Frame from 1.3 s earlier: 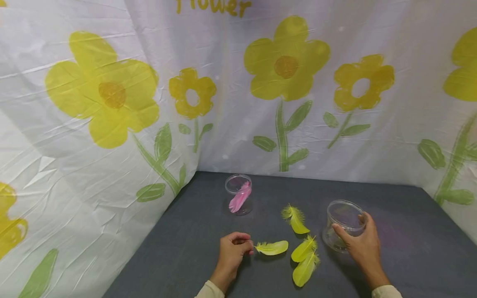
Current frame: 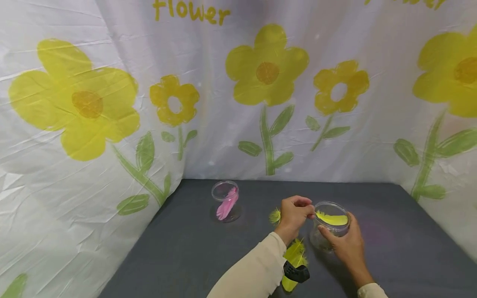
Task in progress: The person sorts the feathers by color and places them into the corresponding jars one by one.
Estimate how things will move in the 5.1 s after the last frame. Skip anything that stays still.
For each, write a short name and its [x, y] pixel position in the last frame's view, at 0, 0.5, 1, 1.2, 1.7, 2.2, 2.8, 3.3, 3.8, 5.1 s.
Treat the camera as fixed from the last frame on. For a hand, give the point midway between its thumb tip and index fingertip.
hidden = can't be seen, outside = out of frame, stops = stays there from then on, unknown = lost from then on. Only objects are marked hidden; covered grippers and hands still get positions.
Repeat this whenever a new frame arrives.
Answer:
yellow feather: [332, 219] [325, 225] [319, 231] [319, 231] [319, 231] [319, 231] [319, 231] [319, 231] hidden hidden
curved fluffy yellow feather: [277, 218] [277, 218] [277, 218] [277, 218] [281, 223] [279, 228] [278, 202] [313, 204] [330, 219] [319, 227]
left hand: [309, 205] [301, 205] [265, 202] [266, 201] [273, 204] [262, 210] [260, 194] [292, 194] [311, 207] [274, 242]

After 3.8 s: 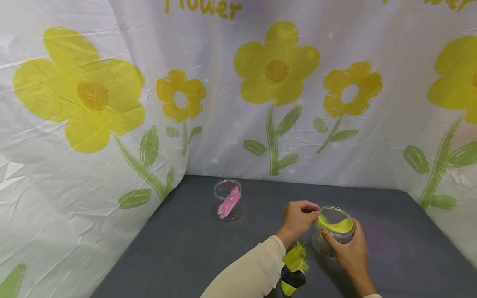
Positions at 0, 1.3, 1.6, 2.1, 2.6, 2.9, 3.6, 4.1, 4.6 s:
curved fluffy yellow feather: [336, 225] [322, 232] [322, 232] [322, 232] [322, 232] [322, 232] [322, 232] hidden hidden
yellow feather: [294, 254] [294, 254] [294, 254] [295, 256] [287, 239] [288, 221] [323, 212] [331, 220] [331, 229]
left hand: [316, 211] [276, 244] [276, 254] [279, 260] [267, 229] [268, 209] [302, 197] [312, 206] [316, 212]

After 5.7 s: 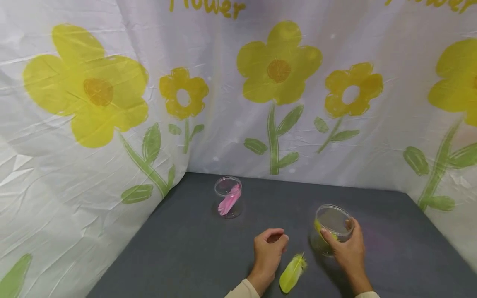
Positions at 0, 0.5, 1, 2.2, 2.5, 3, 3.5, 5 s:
yellow feather: [292, 273] [292, 273] [293, 272] [292, 266] [294, 265] [298, 263] [300, 263] [331, 218]
left hand: [282, 232] [274, 266] [275, 275] [269, 252] [274, 263] [273, 251] [279, 255] [314, 206]

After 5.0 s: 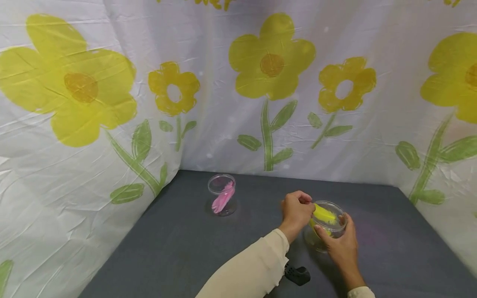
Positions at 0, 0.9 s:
left hand: [308, 203] [282, 202]

